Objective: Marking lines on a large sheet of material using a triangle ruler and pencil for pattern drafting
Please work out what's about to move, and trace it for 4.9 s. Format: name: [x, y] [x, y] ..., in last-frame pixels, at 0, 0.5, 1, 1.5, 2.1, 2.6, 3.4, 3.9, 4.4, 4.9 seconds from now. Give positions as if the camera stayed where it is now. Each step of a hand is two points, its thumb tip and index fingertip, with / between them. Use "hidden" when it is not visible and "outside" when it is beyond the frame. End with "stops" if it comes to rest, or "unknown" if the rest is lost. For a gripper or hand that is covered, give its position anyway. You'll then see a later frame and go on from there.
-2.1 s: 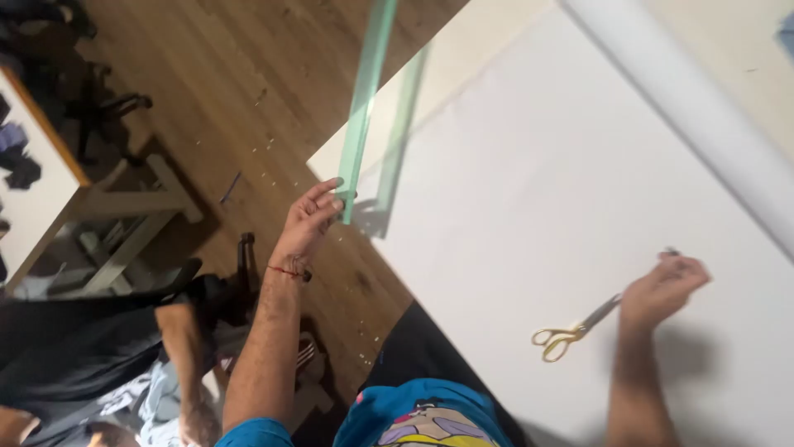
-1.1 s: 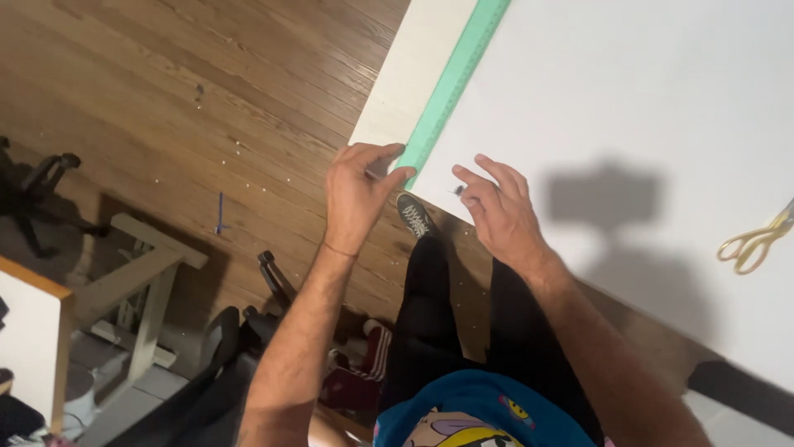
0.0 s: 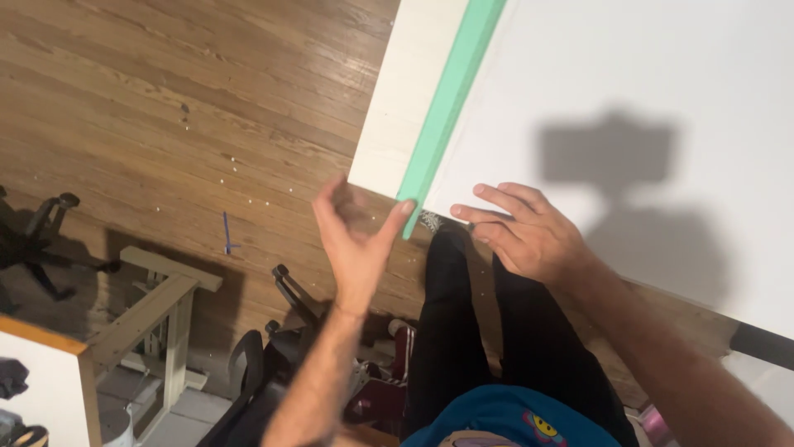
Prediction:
green plastic ruler: [453, 93] [452, 130] [443, 143] [442, 150] [437, 147] [437, 150] [424, 168] [427, 177] stops
small marking pencil: hidden [503, 207] [459, 179] [465, 251] [471, 311] hidden hidden hidden hidden hidden
left hand: [413, 208]/[340, 175] [403, 256]/[388, 237] [388, 243]/[357, 221] [423, 234]/[460, 125] [416, 234]/[454, 125] [413, 241]/[453, 133] [404, 255]/[439, 144] [406, 264]/[449, 151] [405, 267]/[446, 156] [401, 274]/[448, 161]
right hand: [468, 237]/[479, 233] [504, 216]/[505, 215] [456, 181]/[461, 182] [543, 171]/[557, 154] [470, 317]/[461, 293] [484, 283]/[482, 279] [446, 246]/[448, 240] [460, 237]/[455, 239] [459, 237]/[458, 242] [461, 238]/[461, 242]

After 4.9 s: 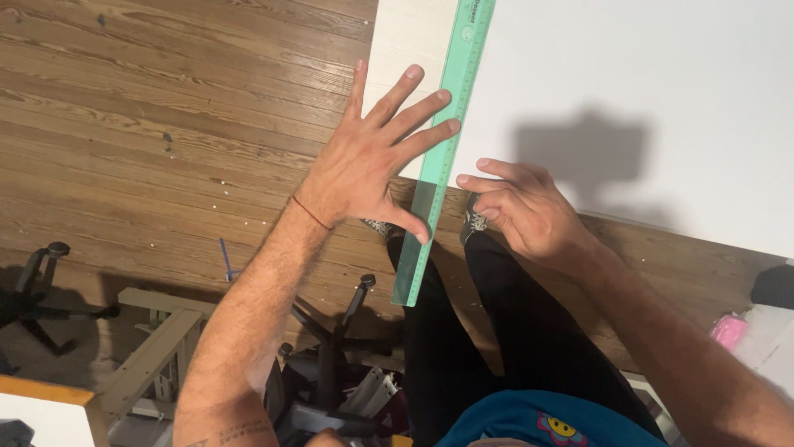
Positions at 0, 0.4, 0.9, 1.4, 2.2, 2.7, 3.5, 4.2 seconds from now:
green plastic ruler: [442, 147] [441, 146] [441, 149] [439, 146] [430, 143] [424, 142] [430, 145] [425, 141]
right hand: [483, 207]/[484, 211] [483, 205]/[483, 209] [486, 204]/[483, 209] [488, 200]/[484, 206] [502, 6]/outside [504, 5]/[492, 4] [516, 5]/[511, 4] [502, 6]/[499, 7]

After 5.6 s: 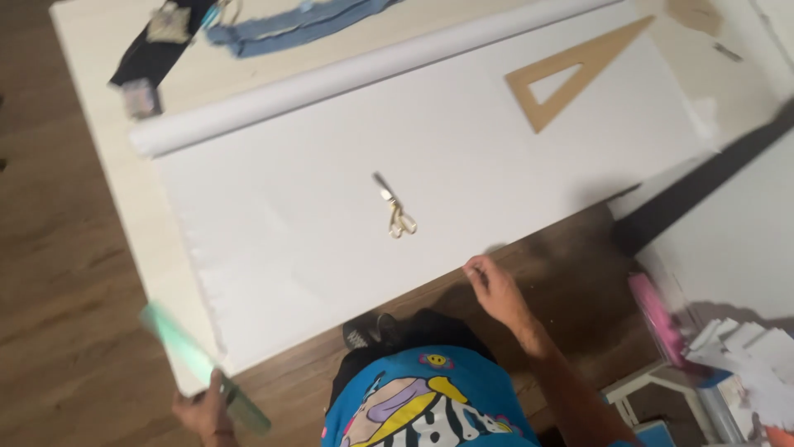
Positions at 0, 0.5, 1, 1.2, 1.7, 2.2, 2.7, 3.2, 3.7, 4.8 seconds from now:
green plastic ruler: [202, 366] [364, 190] [463, 110] stops
wooden triangle ruler: [573, 72] [573, 72] [567, 94] [562, 116] [531, 96] [318, 179] [334, 221] [316, 195] [314, 196] [329, 189]
roll of white paper: [378, 66] [378, 66] [378, 66] [378, 66] [378, 66] [378, 66] [378, 66] [378, 66] [355, 36] hidden
left hand: [215, 370]/[182, 382] [361, 232]/[347, 207] [527, 140]/[496, 137] [518, 172]/[496, 157] [521, 179]/[485, 188] [369, 262]/[338, 309] [385, 290]/[358, 340] [364, 262]/[338, 304] [372, 231]/[345, 264] [390, 230]/[363, 259]
right hand: [469, 274]/[467, 269] [570, 143]/[568, 138] [556, 149]/[552, 147] [589, 148]/[587, 149] [576, 82]/[552, 79] [319, 153]/[320, 149] [329, 192]/[328, 191] [324, 142]/[321, 139] [296, 77]/[272, 60] unknown

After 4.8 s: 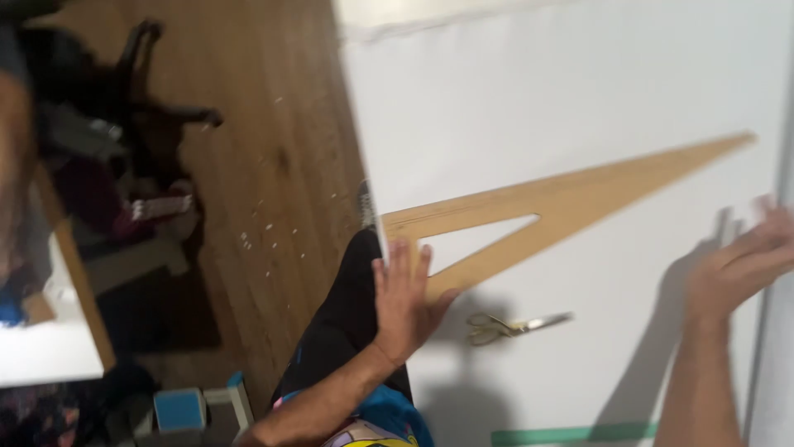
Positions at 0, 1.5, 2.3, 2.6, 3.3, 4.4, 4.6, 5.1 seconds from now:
wooden triangle ruler: [540, 215] [528, 207] [522, 205] [520, 206] [520, 206] [517, 210] [530, 210] [528, 223]
gold-handled scissors: [515, 328] [515, 328] [515, 328] [515, 328] [515, 328] [515, 328] [515, 328] [568, 374]
left hand: [459, 292]/[429, 251] [452, 281]/[411, 240] [459, 284]/[419, 237] [458, 282]/[419, 238] [457, 283]/[418, 238] [456, 284]/[416, 236] [456, 287]/[415, 239] [455, 308]/[440, 272]

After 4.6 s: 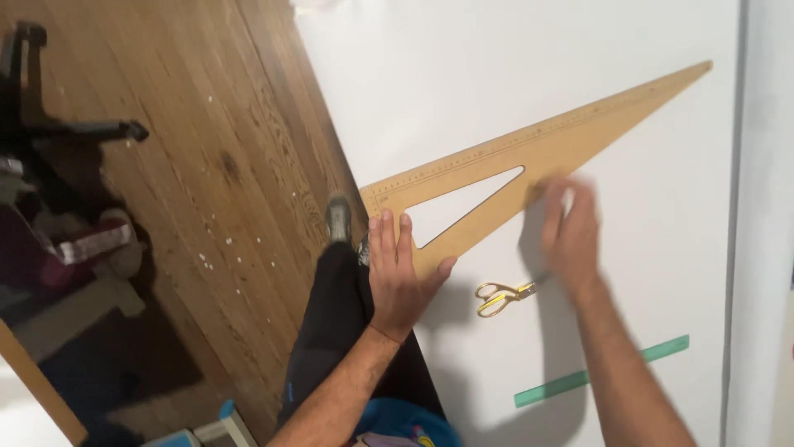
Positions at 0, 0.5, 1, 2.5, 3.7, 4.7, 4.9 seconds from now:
wooden triangle ruler: [522, 168] [521, 182] [538, 265] [545, 269] [536, 261] [559, 314] [558, 323]
gold-handled scissors: [517, 294] [568, 319] [630, 352] [628, 368] stops
left hand: [458, 259]/[407, 218] [458, 281]/[440, 247] [474, 338]/[460, 313] [481, 344]/[468, 317] [483, 345]/[471, 314] [496, 385]/[487, 361] [496, 395]/[487, 374]
right hand: [548, 191]/[543, 194] [563, 333]/[555, 327] [638, 354]/[633, 355] [581, 281]/[580, 278] [511, 229]/[508, 228] [539, 329]/[545, 328] [538, 340]/[544, 338]

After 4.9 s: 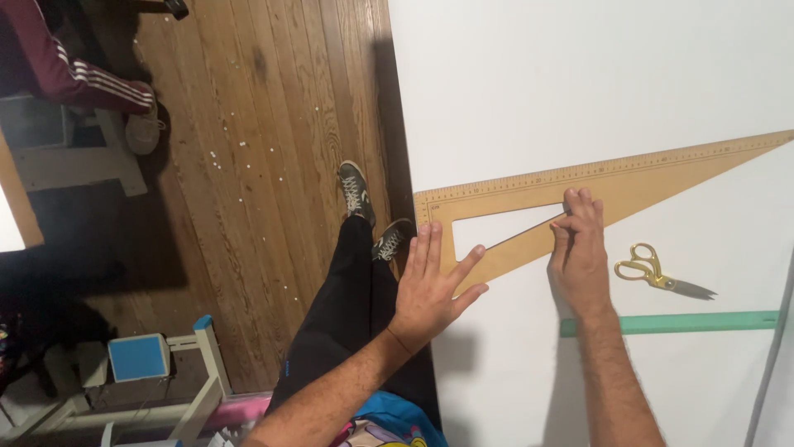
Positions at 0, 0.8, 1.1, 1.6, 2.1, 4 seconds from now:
wooden triangle ruler: [581, 199] [578, 212] [577, 215] [576, 216] [576, 215] [587, 219]
left hand: [488, 285]/[483, 247] [488, 301]/[481, 260] [487, 300]/[479, 262] [490, 301]/[485, 263] stops
right hand: [551, 223]/[558, 222] [552, 237]/[557, 237] [551, 238]/[558, 238] [559, 190]/[554, 187] [546, 182]/[543, 181] unknown

